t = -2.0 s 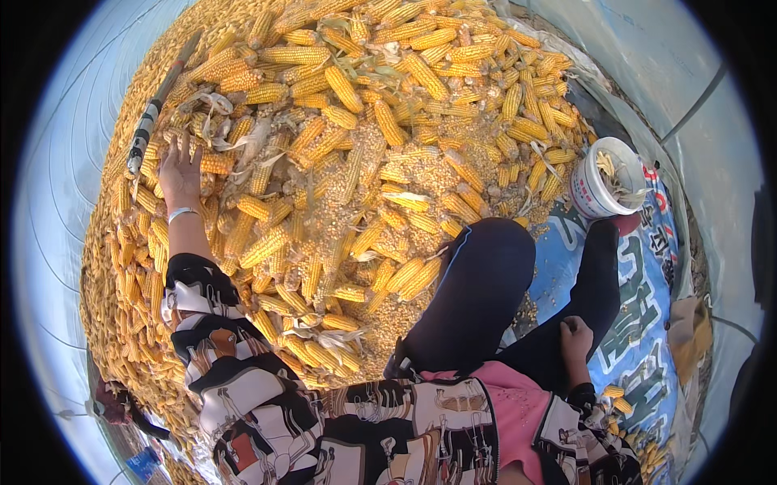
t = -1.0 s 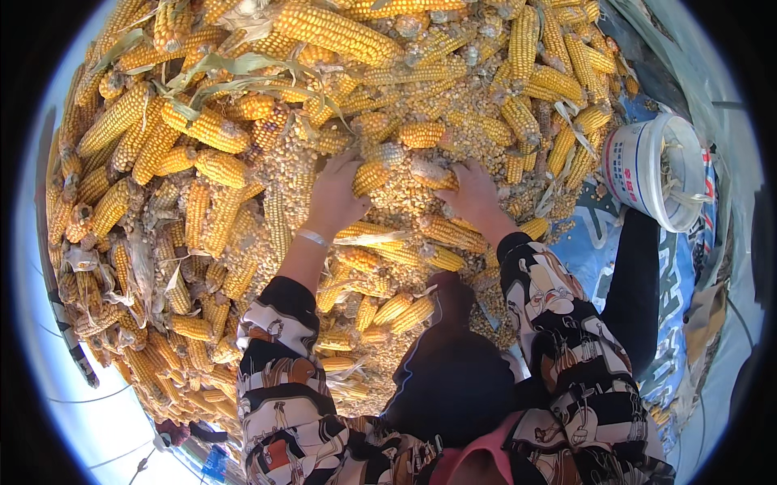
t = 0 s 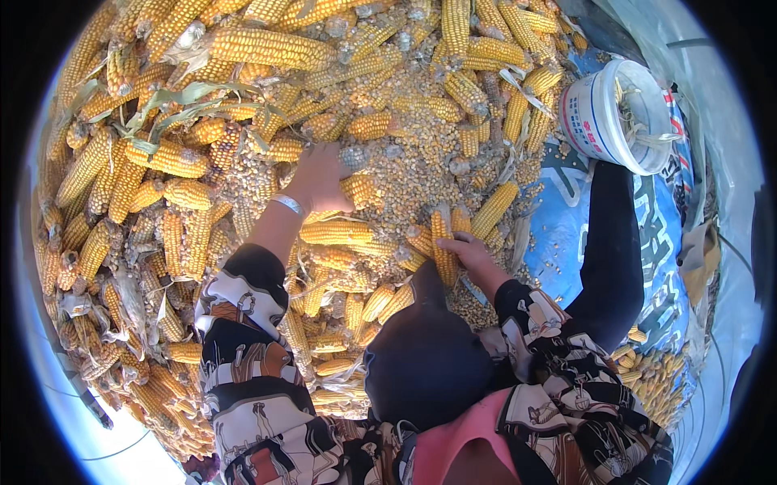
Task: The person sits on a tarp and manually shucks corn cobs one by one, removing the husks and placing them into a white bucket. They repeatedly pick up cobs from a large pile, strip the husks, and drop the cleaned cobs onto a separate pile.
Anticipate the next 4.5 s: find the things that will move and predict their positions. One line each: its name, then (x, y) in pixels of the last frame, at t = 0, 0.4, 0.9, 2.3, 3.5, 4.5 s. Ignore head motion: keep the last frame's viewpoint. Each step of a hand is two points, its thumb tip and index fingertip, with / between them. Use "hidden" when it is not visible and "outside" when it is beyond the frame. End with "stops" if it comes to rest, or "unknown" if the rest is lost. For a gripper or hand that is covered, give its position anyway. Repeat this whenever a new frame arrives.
bunch of yellow corn cobs: (357, 184) (435, 219) (603, 357) hidden hidden hidden
bunch of yellow corn cobs: (447, 240) (513, 260) (607, 378) hidden hidden hidden
orange-yellow corn cobs: hidden hidden hidden (453, 253) (416, 267) (582, 368)
pair of yellow corn cobs: (493, 210) (493, 210) (493, 210) (493, 210) (503, 240) (564, 322)
left hand: (347, 207)/(344, 176) (452, 185)/(451, 167) (610, 370)/(615, 338) (444, 247)/(447, 238) (414, 293)/(412, 284) (605, 366)/(601, 346)
right hand: (441, 241)/(449, 236) (525, 256)/(496, 210) (611, 366)/(602, 345) (492, 261)/(482, 246) (506, 249)/(498, 239) (601, 348)/(573, 325)

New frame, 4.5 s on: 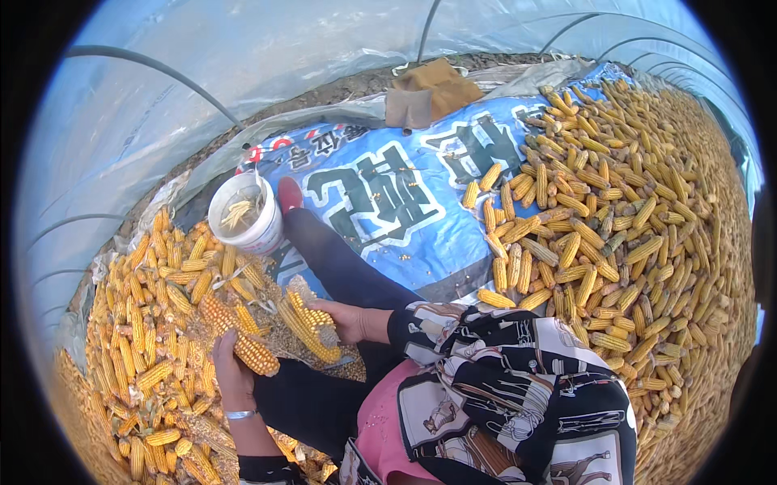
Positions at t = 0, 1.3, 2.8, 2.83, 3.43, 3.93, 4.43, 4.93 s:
corn cob with pale husk: hidden hidden (215, 404) (215, 404) (254, 336) (388, 263) (382, 283) (376, 327)
yellow corn cob: hidden (328, 409) (230, 396) (229, 396) (284, 339) (356, 267) (442, 268) (423, 312)
short pale yellow corn cob: hidden hidden (249, 347) (257, 345) (430, 205) hidden hidden hidden
left hand: (231, 332)/(236, 328) (344, 422)/(322, 426) (215, 408)/(221, 390) (211, 411)/(218, 394) (235, 340)/(267, 313) (381, 279)/(376, 263) (387, 310)/(374, 295) (348, 322)/(371, 304)
right hand: (308, 303)/(295, 321) (284, 317)/(288, 316) (263, 360)/(260, 355) (270, 358)/(268, 354) (439, 220)/(425, 222) (403, 266)/(367, 269) (448, 297)/(423, 269) (446, 334)/(402, 315)

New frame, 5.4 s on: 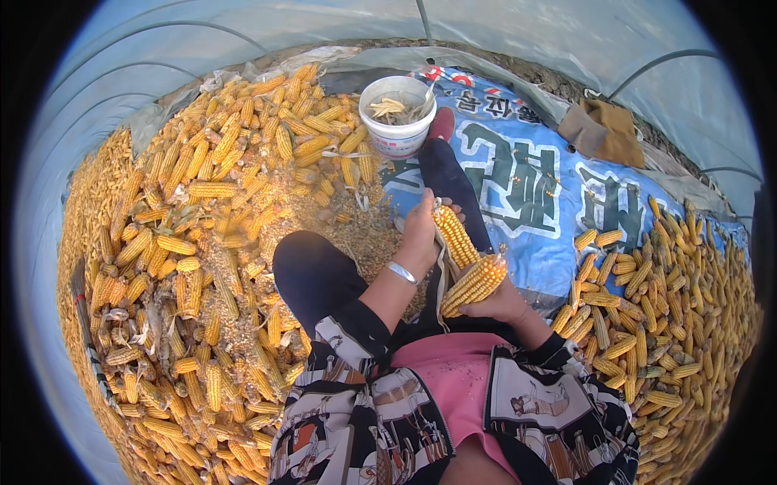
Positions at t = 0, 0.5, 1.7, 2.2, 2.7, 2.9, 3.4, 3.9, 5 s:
corn cob with pale husk: (454, 236) (451, 239) (457, 225) (445, 218) (483, 215) (586, 228) hidden hidden hidden
yellow corn cob: (475, 285) (458, 291) (480, 270) (484, 246) (510, 240) (602, 250) hidden hidden hidden
dry corn husk: hidden hidden (435, 282) (410, 211) (370, 228) (349, 224) (390, 127) (411, 102) (411, 102)
yellow corn cob: hidden hidden (350, 168) (350, 168) (350, 168) (350, 168) (350, 168) (350, 178) (381, 214)
orange-yellow corn cob: (365, 162) (365, 162) (365, 162) (365, 162) (365, 162) (365, 162) (365, 162) (365, 162) (402, 203)
left hand: (427, 189)/(448, 202) (421, 196)/(442, 209) (461, 234)/(459, 229) (414, 183)/(416, 173) (393, 213)/(402, 211) (375, 203)/(383, 200) (377, 89)/(373, 100) (349, 182)/(345, 184) (386, 221)/(384, 217)
right hand: (463, 310)/(461, 272) (448, 305)/(452, 270) (470, 296)/(467, 257) (498, 248)/(469, 243) (509, 252)/(494, 236) (604, 252)/(591, 249) (499, 151)/(493, 151) (378, 184)/(380, 181) (392, 213)/(381, 218)

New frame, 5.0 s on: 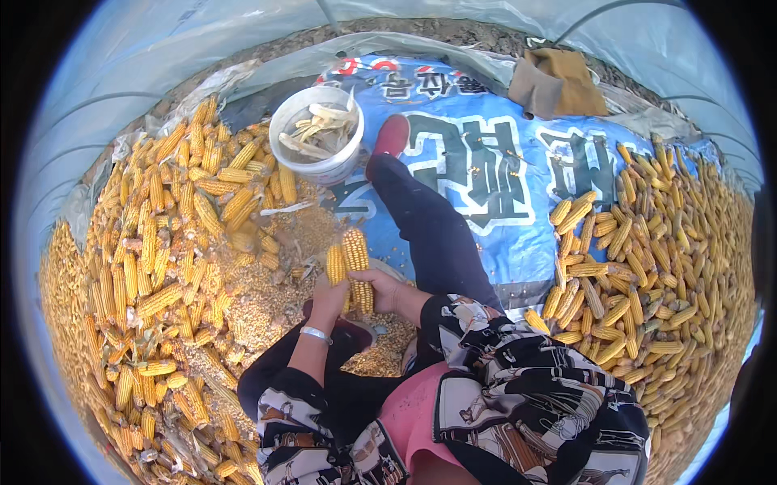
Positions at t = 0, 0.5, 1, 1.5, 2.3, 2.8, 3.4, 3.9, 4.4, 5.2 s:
yellow corn cob: (338, 272) (572, 250) hidden hidden hidden hidden hidden hidden hidden hidden
bunch of thick yellow corn cobs: hidden hidden (241, 242) (241, 242) (247, 250) (260, 262) (266, 278) (297, 297) (374, 323) (664, 229)
short yellow corn cobs: hidden hidden hidden hidden (285, 225) (290, 248) (278, 257) (329, 316) (416, 272) (670, 264)
left hand: (346, 282)/(342, 273) (544, 279)/(543, 249) (255, 297)/(252, 293) (277, 281)/(260, 270) (245, 251)/(253, 248) (258, 267)/(264, 263) (262, 291)/(269, 282) (289, 300)/(305, 294) (365, 334)/(386, 313) (610, 370)/(628, 316)
right hand: (349, 274)/(339, 278) (637, 197)/(623, 181) (337, 233)/(337, 229) (287, 276)/(280, 254) (280, 237)/(287, 217) (286, 259)/(287, 237) (277, 259)/(270, 249) (324, 321)/(313, 294) (424, 275)/(403, 263) (680, 286)/(667, 264)

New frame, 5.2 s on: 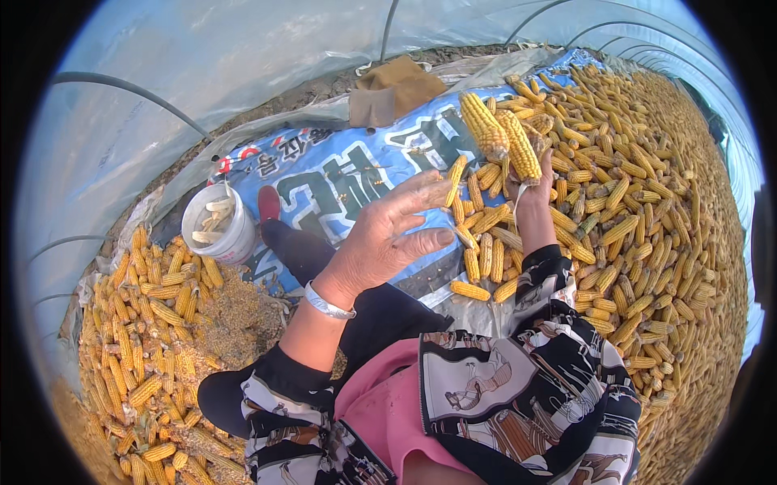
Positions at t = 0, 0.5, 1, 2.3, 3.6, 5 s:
small yellow corn cob: hidden (225, 369) (267, 361) (291, 385) hidden hidden
broken corn cob piece: (297, 308) (297, 308) (300, 308) (244, 318) hidden hidden
left hand: (429, 245)/(420, 196) (168, 372)/(169, 370) (262, 372)/(250, 365) (272, 383)/(266, 381) (383, 243)/(377, 217) (257, 383)/(247, 380)
right hand: (545, 156)/(518, 151) (344, 302)/(344, 305) (326, 323)/(318, 315) (255, 322)/(258, 317) (527, 215)/(506, 212) (230, 349)/(225, 354)

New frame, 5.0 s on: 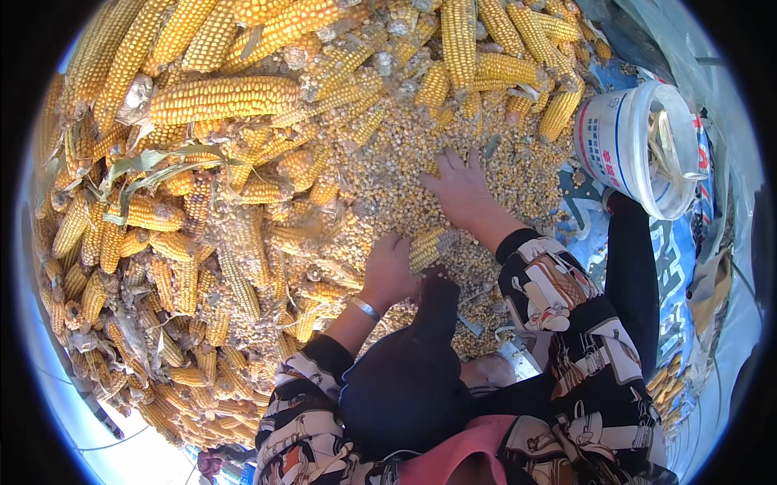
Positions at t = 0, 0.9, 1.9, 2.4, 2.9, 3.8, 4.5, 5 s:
greyish moldy corn cob: (426, 247) (429, 218) (458, 255) (593, 372) hidden hidden hidden hidden
yellow corn cob: hidden hidden (484, 249) (584, 369) hidden hidden hidden hidden
long yellow corn cob: hidden hidden hidden hidden hidden hidden (186, 11) (298, 20)
bunch of yellow corn cobs: hidden hidden hidden hidden hidden hidden (155, 96) (350, 100)
left hand: (414, 270)/(406, 240) (430, 254)/(411, 223) (464, 296)/(454, 247) (595, 394)/(588, 357) outside unknown
right hand: (446, 192)/(428, 177) (458, 195)/(445, 181) (478, 275)/(469, 252) (582, 386)/(566, 356) (611, 454)/(620, 438) (397, 126)/(377, 118) outside/(219, 3) (359, 118)/(340, 118)

